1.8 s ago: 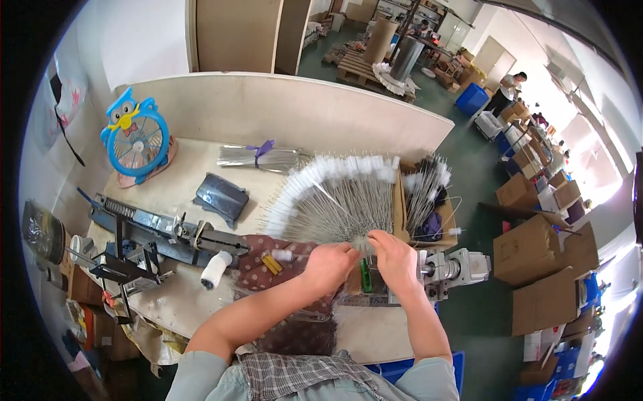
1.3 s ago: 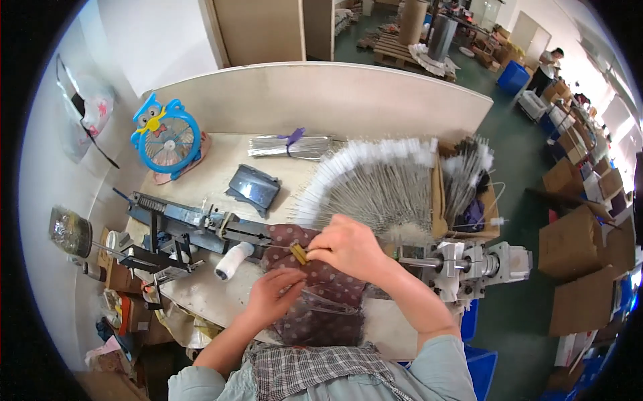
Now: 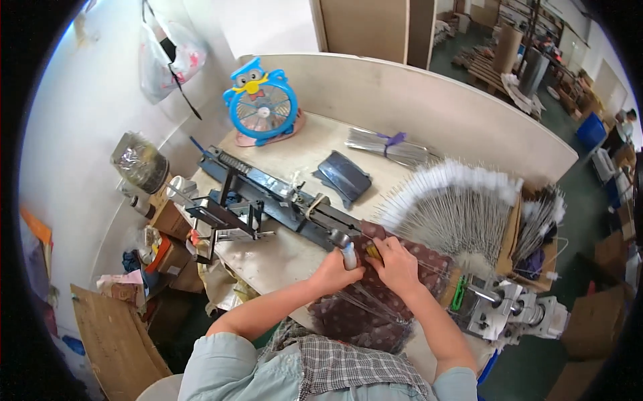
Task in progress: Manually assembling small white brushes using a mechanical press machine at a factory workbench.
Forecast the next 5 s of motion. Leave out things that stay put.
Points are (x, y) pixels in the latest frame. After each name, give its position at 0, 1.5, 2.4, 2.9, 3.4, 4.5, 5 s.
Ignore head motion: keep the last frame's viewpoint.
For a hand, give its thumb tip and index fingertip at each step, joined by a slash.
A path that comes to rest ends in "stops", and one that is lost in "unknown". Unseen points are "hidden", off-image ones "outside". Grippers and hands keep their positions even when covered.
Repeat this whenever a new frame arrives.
small brass bristle clamp: (373, 251) (381, 278) (406, 265) (382, 246) (376, 241) stops
left hand: (360, 270)/(353, 262) (273, 237)/(280, 241) (388, 253)/(394, 257) (370, 245)/(378, 254) (352, 235)/(367, 237) (366, 242)/(373, 243) (373, 246)/(373, 244)
right hand: (372, 258)/(377, 244) (389, 286)/(394, 275) (418, 266)/(417, 256) (387, 241)/(391, 237) (371, 248)/(378, 230) (382, 253)/(382, 239) (385, 255)/(386, 236)

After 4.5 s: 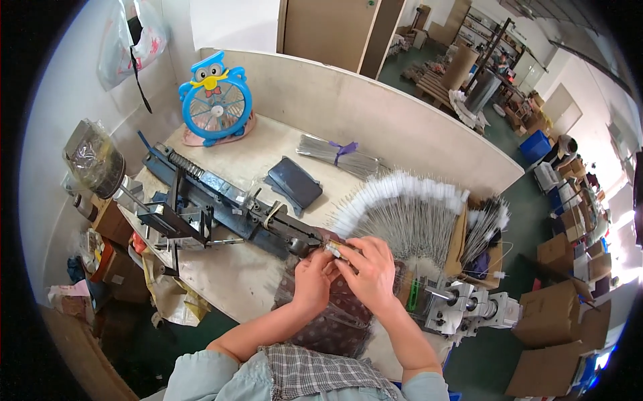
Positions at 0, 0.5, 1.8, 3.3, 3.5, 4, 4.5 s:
white-wrapped press lever: hidden hidden hidden (311, 277) (283, 257) (252, 242) (252, 242)
wire brush with white bristles: hidden hidden (360, 261) (378, 271) (378, 271) (394, 282) hidden
wire brush with white bristles: hidden hidden hidden (340, 314) (336, 313) (415, 286) (376, 279)
left hand: (326, 251)/(332, 252) (333, 255)/(332, 252) (304, 246)/(326, 250) (318, 276)/(319, 270) (294, 249)/(314, 266) (398, 293)/(399, 288) (375, 291)/(386, 276)
right hand: (343, 261)/(343, 248) (346, 263)/(347, 245) (358, 272)/(362, 262) (371, 319)/(369, 314) (382, 320)/(379, 314) (442, 276)/(442, 266) (402, 281)/(402, 278)

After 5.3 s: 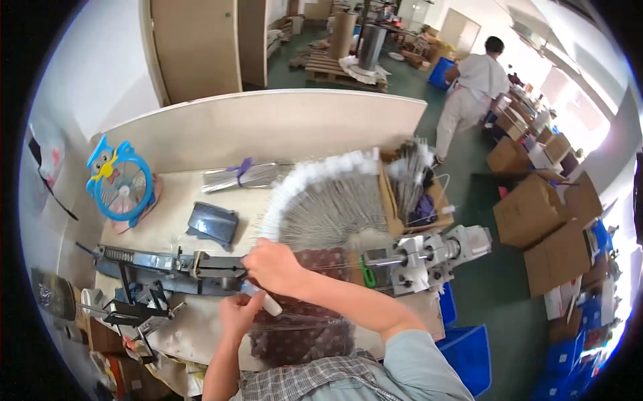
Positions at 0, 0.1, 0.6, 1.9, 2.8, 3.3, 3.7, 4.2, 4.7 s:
small brass bristle clamp: (275, 273) (275, 273) (275, 273) (277, 285) (299, 272) (274, 262) (280, 267) (272, 268) (274, 266)
left hand: (261, 293)/(257, 306) (260, 290)/(261, 299) (265, 294)/(259, 289) (169, 306)/(177, 309) (281, 272)/(286, 273) (264, 271)/(269, 275) (265, 270)/(278, 275) (251, 270)/(267, 264) (272, 270)/(275, 268)
right hand: (256, 269)/(257, 267) (257, 271)/(259, 268) (283, 303)/(279, 297) (283, 290)/(287, 280) (310, 273)/(306, 264) (278, 261)/(277, 254) (280, 263)/(280, 258) (273, 276)/(269, 257) (289, 272)/(282, 263)

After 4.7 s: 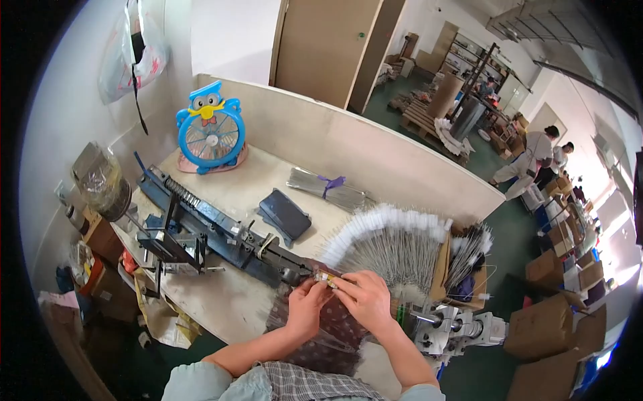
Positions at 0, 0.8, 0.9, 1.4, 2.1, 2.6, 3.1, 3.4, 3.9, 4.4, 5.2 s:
white-wrapped press lever: (333, 310) (333, 310) (333, 310) (333, 310) (333, 310) (333, 310) (333, 310) (333, 310) (325, 298) (310, 288) (310, 288)
wire brush with white bristles: hidden hidden hidden hidden (354, 290) (367, 296) (367, 296) (367, 296) (367, 296) (372, 315) hidden
wire brush with white bristles: hidden hidden hidden hidden hidden (326, 332) (321, 329) (323, 326) (322, 329) (335, 335) (365, 321)
left hand: (322, 283)/(325, 282) (321, 285)/(322, 282) (321, 284)/(323, 281) (311, 281)/(321, 281) (292, 272)/(309, 278) (262, 290)/(264, 282) (191, 272)/(193, 263) (201, 281)/(207, 277) (295, 277)/(302, 282) (362, 320)/(364, 312) (350, 316)/(359, 308)
right hand: (338, 291)/(337, 281) (336, 292)/(336, 280) (335, 292)/(335, 280) (330, 288)/(335, 274) (342, 297)/(343, 289) (336, 340)/(339, 333) (328, 342)/(333, 335) (330, 340)/(333, 335) (333, 339)/(333, 334) (341, 335)/(342, 331) (367, 348)/(367, 342)

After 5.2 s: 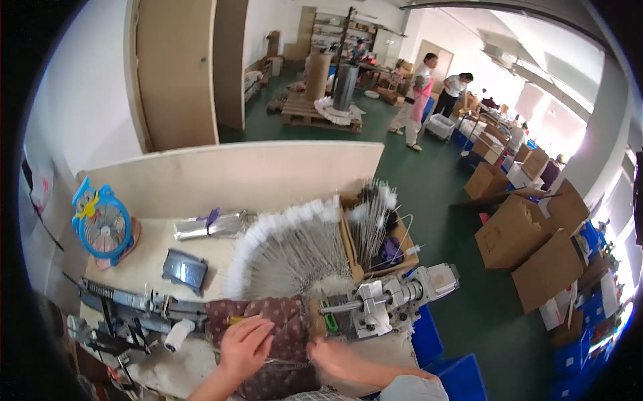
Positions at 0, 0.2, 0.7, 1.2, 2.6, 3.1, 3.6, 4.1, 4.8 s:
small brass bristle clamp: (236, 321) (236, 321) (236, 321) hidden (248, 323) (257, 338) (251, 307) (264, 318) (235, 309)
wire brush with white bristles: (287, 336) (290, 329) (298, 311) (210, 315) (228, 315) (228, 315) (228, 315) hidden hidden
left hand: (271, 337)/(271, 327) (231, 355)/(230, 348) (217, 356)/(217, 352) (216, 347)/(221, 344) (167, 344)/(176, 347) (152, 353)/(157, 353) (236, 329)/(243, 332) (249, 316)/(256, 319) (230, 315)/(239, 320)
right hand: (319, 355)/(316, 349) (352, 320)/(345, 312) (317, 307)/(317, 302) (226, 321)/(229, 316) (246, 330)/(247, 316) (256, 344)/(260, 335) (263, 309)/(259, 299) (271, 316)/(267, 309) (238, 312)/(237, 305)

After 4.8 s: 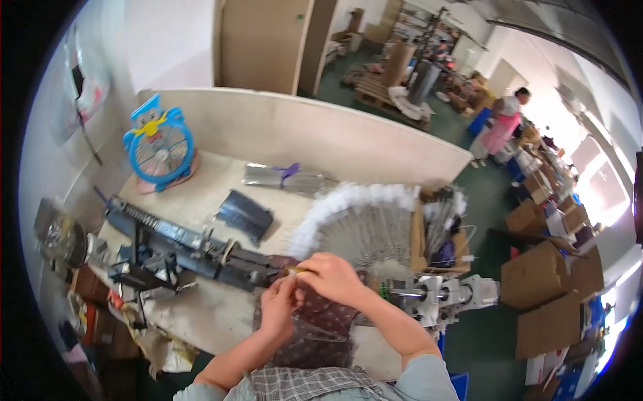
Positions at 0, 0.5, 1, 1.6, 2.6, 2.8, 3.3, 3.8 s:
left hand: (290, 276)/(297, 283) (274, 273)/(295, 276) (287, 276)/(295, 276) (293, 279)/(294, 276) (286, 278)/(294, 278) (289, 277)/(294, 278) (292, 277)/(297, 274) (268, 277)/(290, 275)
right hand: (302, 274)/(301, 268) (299, 278)/(300, 268) (301, 281)/(299, 269) (306, 284)/(301, 271) (302, 283)/(302, 268) (304, 284)/(304, 270) (307, 285)/(306, 271) (323, 290)/(324, 281)

